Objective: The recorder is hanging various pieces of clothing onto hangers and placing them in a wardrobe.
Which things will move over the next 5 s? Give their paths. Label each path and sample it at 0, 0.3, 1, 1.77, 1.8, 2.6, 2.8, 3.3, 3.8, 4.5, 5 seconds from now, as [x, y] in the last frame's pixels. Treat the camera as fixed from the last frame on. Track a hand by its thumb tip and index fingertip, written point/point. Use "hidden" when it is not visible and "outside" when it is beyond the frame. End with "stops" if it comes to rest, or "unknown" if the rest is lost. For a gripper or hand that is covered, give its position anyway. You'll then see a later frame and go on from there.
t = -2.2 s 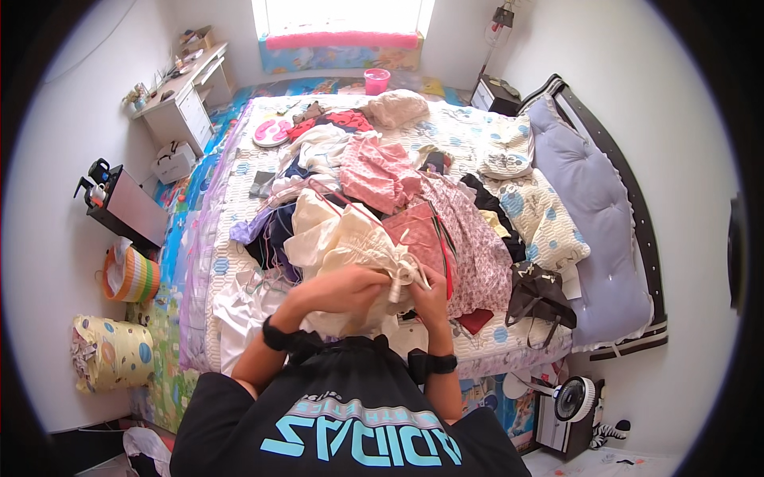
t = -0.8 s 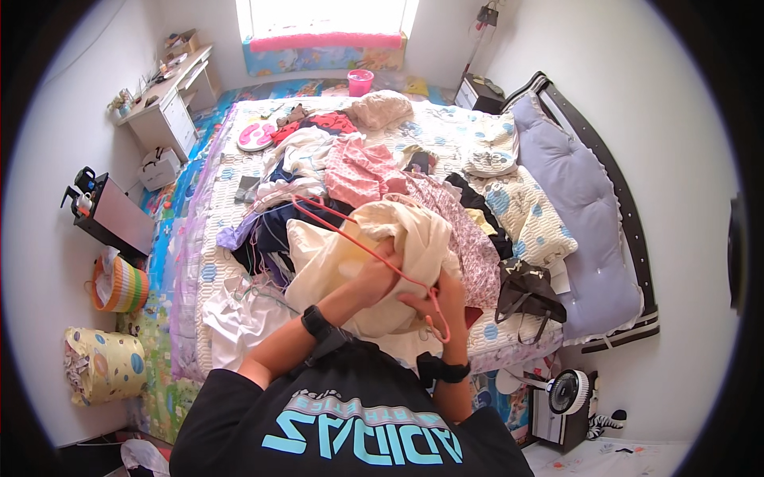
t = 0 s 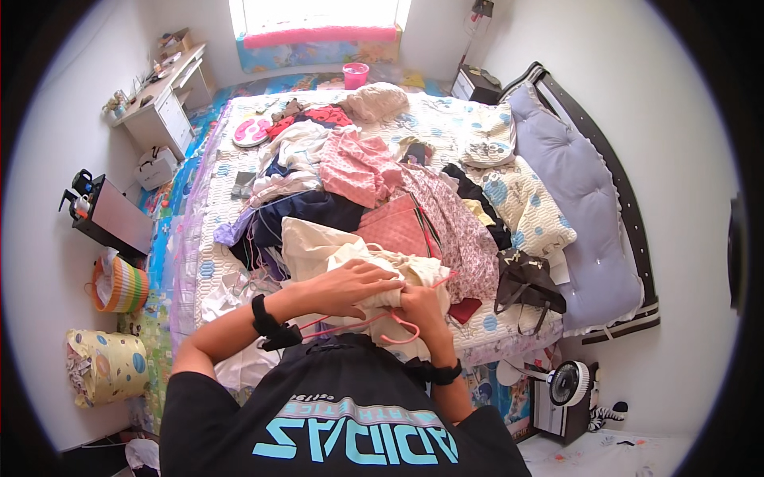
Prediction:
cream drawstring garment: [356, 260] [361, 289] [312, 263] [298, 288] [295, 289] [320, 342] [312, 340] [299, 346] [315, 359] [301, 326] [271, 296]
red plastic hanger: [372, 315] [386, 341] [395, 339] [484, 340] [485, 337] [430, 310] [409, 310] [329, 349] [344, 360] [340, 363] [349, 325]
left hand: [367, 309]/[401, 285] [343, 263]/[357, 245] [242, 222]/[242, 217] [192, 261]/[194, 262] [188, 263]/[190, 265] [298, 395]/[299, 381] [309, 401]/[294, 388] [301, 399]/[297, 399] [306, 397]/[298, 396] [250, 280]/[255, 271] [210, 215]/[216, 216]
right hand: [389, 311]/[387, 300] [384, 339]/[402, 307] [418, 373]/[439, 373] [515, 338]/[508, 343] [524, 338]/[516, 342] [468, 310]/[453, 327] [435, 310]/[433, 326] [340, 355]/[342, 359] [364, 376]/[372, 380] [363, 375]/[369, 376] [383, 350]/[377, 351]

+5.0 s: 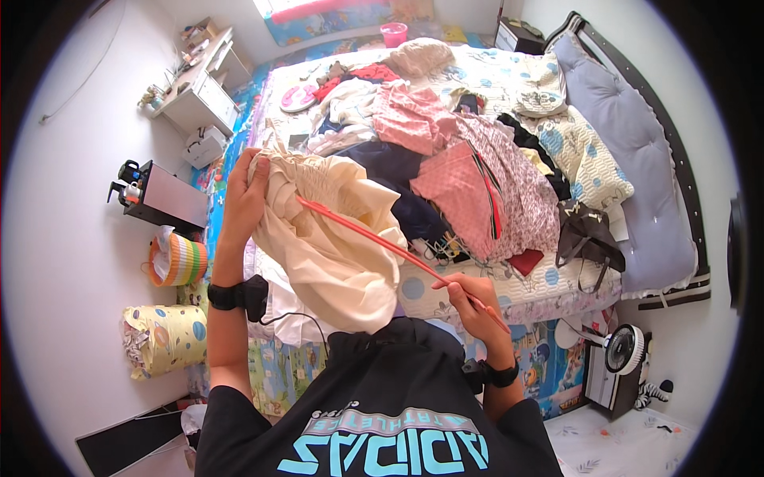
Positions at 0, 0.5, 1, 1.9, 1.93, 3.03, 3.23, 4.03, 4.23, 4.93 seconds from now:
cream drawstring garment: [332, 233] [356, 194] [366, 205] [365, 191] [363, 188] [265, 202] [242, 219] [212, 218] [254, 233] [382, 264]
red plastic hanger: [412, 259] [427, 237] [502, 206] [395, 236] [392, 233] [371, 180] [370, 184] [405, 164] [340, 155] [557, 259]
left hand: [265, 157]/[272, 160] [327, 175]/[325, 157] [288, 150]/[293, 134] [338, 189]/[339, 162] [335, 191]/[336, 163] [149, 189]/[156, 181] [122, 188]/[140, 183] [123, 194]/[142, 168] [157, 203]/[178, 181] [360, 277]/[361, 267]
right hand: [447, 284]/[441, 287] [448, 210]/[440, 223] [532, 193]/[513, 207] [388, 204]/[382, 223] [382, 203]/[376, 221] [406, 144]/[398, 165] [407, 150]/[401, 172] [402, 175]/[412, 179] [340, 184]/[359, 179] [459, 202]/[457, 188]

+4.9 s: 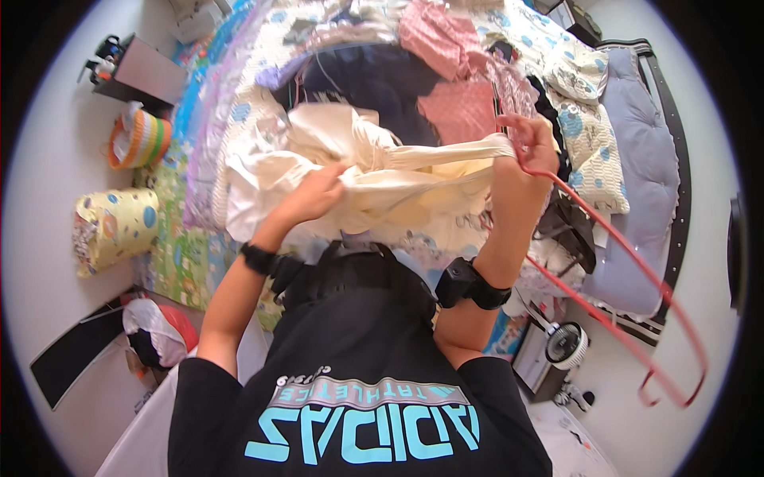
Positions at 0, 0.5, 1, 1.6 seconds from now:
cream drawstring garment: [376, 179] [395, 198] [351, 216] [364, 219]
red plastic hanger: [585, 256] [560, 320] [536, 289] [494, 219]
left hand: [340, 185]/[343, 174] [364, 190]/[382, 192] [314, 217]/[312, 205] [358, 257]/[350, 249]
right hand: [501, 145]/[508, 129] [518, 261]/[532, 254] [473, 263]/[485, 245] [460, 232]/[464, 209]

